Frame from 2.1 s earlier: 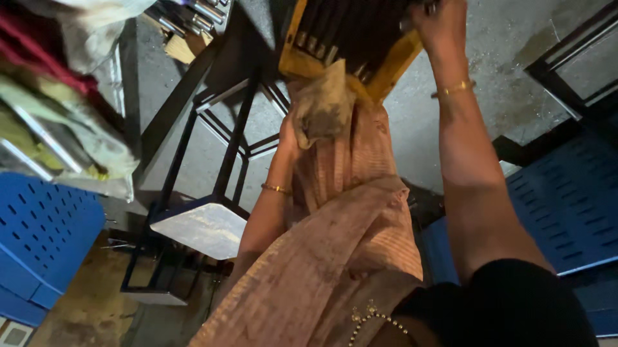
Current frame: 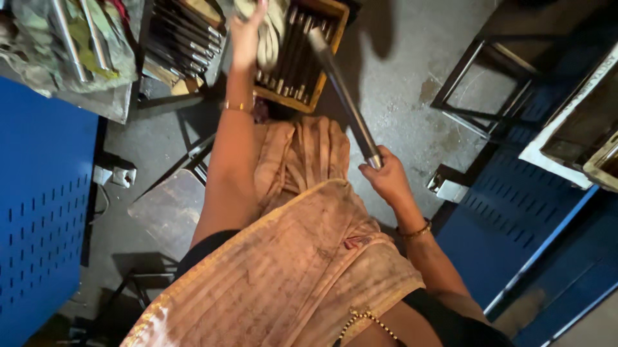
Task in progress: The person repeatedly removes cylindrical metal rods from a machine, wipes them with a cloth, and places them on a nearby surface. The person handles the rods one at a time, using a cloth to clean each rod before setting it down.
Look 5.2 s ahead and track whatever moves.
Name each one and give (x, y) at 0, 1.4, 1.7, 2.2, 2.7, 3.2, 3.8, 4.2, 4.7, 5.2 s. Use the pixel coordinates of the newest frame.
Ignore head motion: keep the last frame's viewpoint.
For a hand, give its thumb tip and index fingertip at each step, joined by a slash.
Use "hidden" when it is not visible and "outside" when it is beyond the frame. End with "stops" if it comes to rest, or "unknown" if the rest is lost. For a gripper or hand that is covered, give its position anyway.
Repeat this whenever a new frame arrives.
beige wiping rag: (268, 29) (343, 78) (374, 105) (368, 134) (356, 195) (357, 209) (428, 318) (440, 331) (429, 314) (408, 278)
steel rod: (345, 98) (354, 71) (371, 67) (431, 99) (436, 224) (450, 337) outside outside outside outside
left hand: outside (353, 54)/(353, 51) (393, 105)/(387, 97) (390, 151)/(386, 123) (361, 215)/(372, 192) (366, 223)/(372, 212) (433, 325)/(439, 320) (439, 336)/(445, 332) (428, 329)/(427, 313) (410, 296)/(407, 276)
right hand: (360, 166)/(369, 159) (364, 140)/(372, 127) (360, 125)/(366, 114) (430, 136)/(439, 113) (420, 195)/(423, 190) (466, 326)/(464, 325) outside outside outside (435, 317)/(446, 314)

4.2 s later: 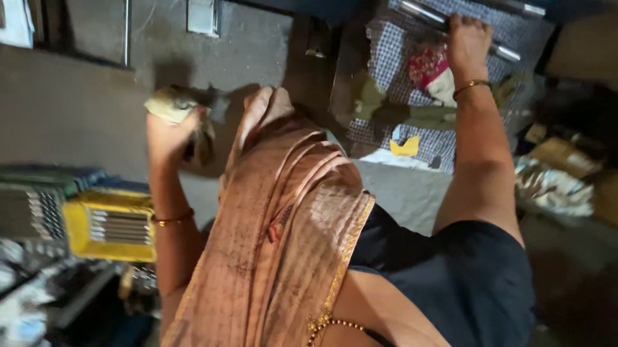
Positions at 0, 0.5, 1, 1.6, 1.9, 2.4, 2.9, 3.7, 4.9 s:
beige wiping rag: (185, 116) (159, 147) (120, 191) (156, 252) (164, 260) (168, 235) (181, 229) (152, 238) (80, 226)
steel rod: (460, 31) (470, 6) outside stops
steel rod: hidden hidden hidden hidden hidden hidden hidden (45, 222) (46, 235)
left hand: (200, 109)/(193, 101) (183, 137)/(172, 138) (132, 188)/(130, 183) (151, 255)/(150, 247) (156, 260)/(160, 254) (164, 237)/(168, 232) (178, 231)/(182, 227) (146, 250)/(151, 239) (68, 227)/(74, 217)
right hand: (441, 32)/(450, 19) outside (239, 72)/(226, 61) (138, 210)/(133, 208) (129, 233)/(131, 229) (145, 212)/(148, 213) (155, 207)/(159, 208) (53, 227)/(37, 227) (127, 215)/(132, 217)

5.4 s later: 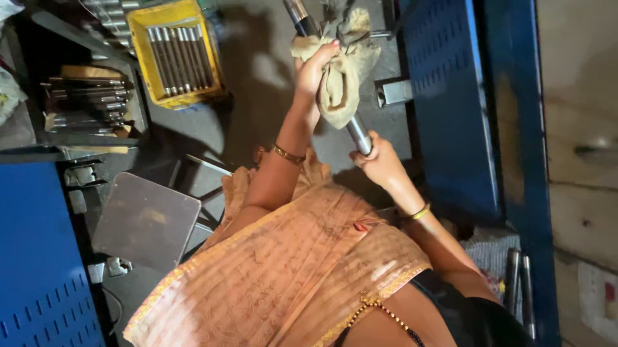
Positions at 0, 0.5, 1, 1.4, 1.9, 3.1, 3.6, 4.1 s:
beige wiping rag: (340, 69) (448, 124) (477, 150) (468, 145) (448, 135) (456, 238) (440, 243) (420, 248)
steel rod: (330, 75) (435, 153) (465, 184) (459, 174) (449, 181) (484, 181) (512, 209) (493, 262)
left hand: (332, 46)/(330, 48) (459, 95)/(459, 95) (500, 116)/(501, 120) (495, 108)/(486, 116) (470, 95)/(465, 100) (473, 234)/(472, 225) (461, 243)/(457, 231) (428, 255)/(425, 241)
right hand: (351, 159)/(357, 150) (411, 219)/(422, 216) (426, 258)/(437, 254) (437, 234)/(446, 231) (409, 259)/(424, 256) (446, 245)/(452, 229) (489, 258)/(515, 247) (475, 258)/(476, 252)

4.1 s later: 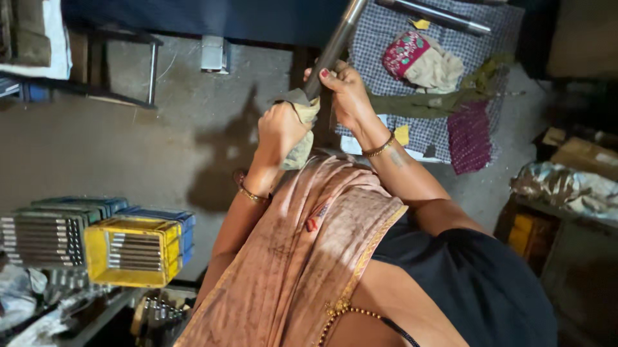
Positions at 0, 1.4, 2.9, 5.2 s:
beige wiping rag: (299, 125) (269, 123) (167, 225) (189, 243)
steel rod: (334, 48) outside hidden hidden
left hand: (307, 120)/(296, 116) (257, 92)/(263, 99) (145, 229)/(157, 221) (187, 256)/(198, 244)
right hand: (321, 71)/(318, 65) (436, 5)/outside (182, 193)/(178, 190) unknown

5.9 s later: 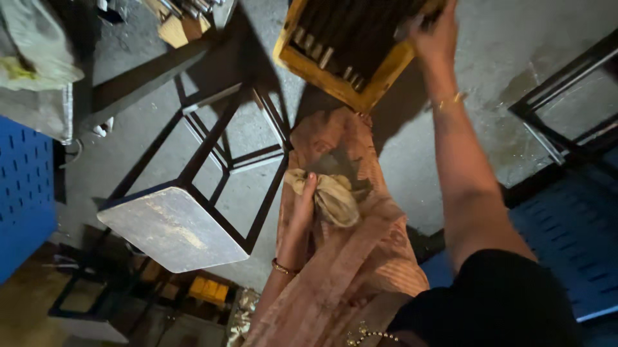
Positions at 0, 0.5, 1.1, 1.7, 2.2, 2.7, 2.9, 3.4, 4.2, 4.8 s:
beige wiping rag: (328, 191) (320, 158) (359, 94) (334, 44) (319, 39) (297, 24) (319, 26) (357, 12) (385, 47) (385, 47)
steel rod: (417, 21) (358, 105) (313, 193) (328, 278) (347, 271) (339, 326) (353, 298) (422, 257) (456, 325) outside
left hand: (312, 164)/(325, 161) (304, 168)/(325, 163) (372, 213)/(367, 192) (326, 255)/(328, 215) (295, 250)/(307, 212) (234, 250)/(285, 190) (260, 246)/(296, 185) (365, 227)/(349, 177) outside/(492, 336) outside
right hand: (409, 21)/outside (358, 142)/(370, 146) (345, 251)/(349, 232) (344, 314)/(351, 306) (383, 305)/(397, 297) outside (368, 342)/(372, 333) (389, 316)/(400, 314) outside outside

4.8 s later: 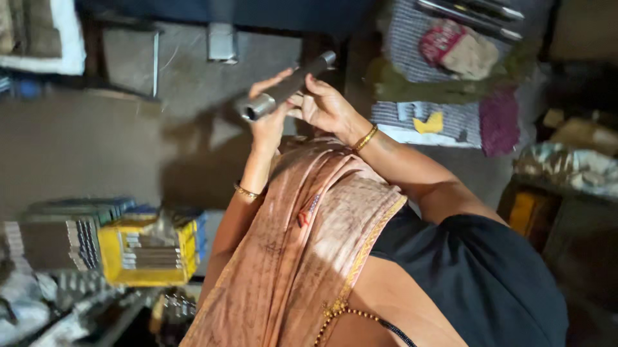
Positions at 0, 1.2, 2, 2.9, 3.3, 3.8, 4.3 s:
steel rod: (288, 87) outside outside stops
pink and cream patterned cloth: (457, 50) (457, 50) (474, 17) (395, 41) (364, 17) outside outside
left hand: (288, 97)/(277, 82) (325, 96)/(324, 78) (349, 90)/(349, 74) (351, 8)/(381, 4) (342, 8)/outside (348, 28)/(350, 25) outside
right hand: (310, 76)/(293, 74) outside (487, 3)/(481, 3) (391, 52)/outside outside outside outside

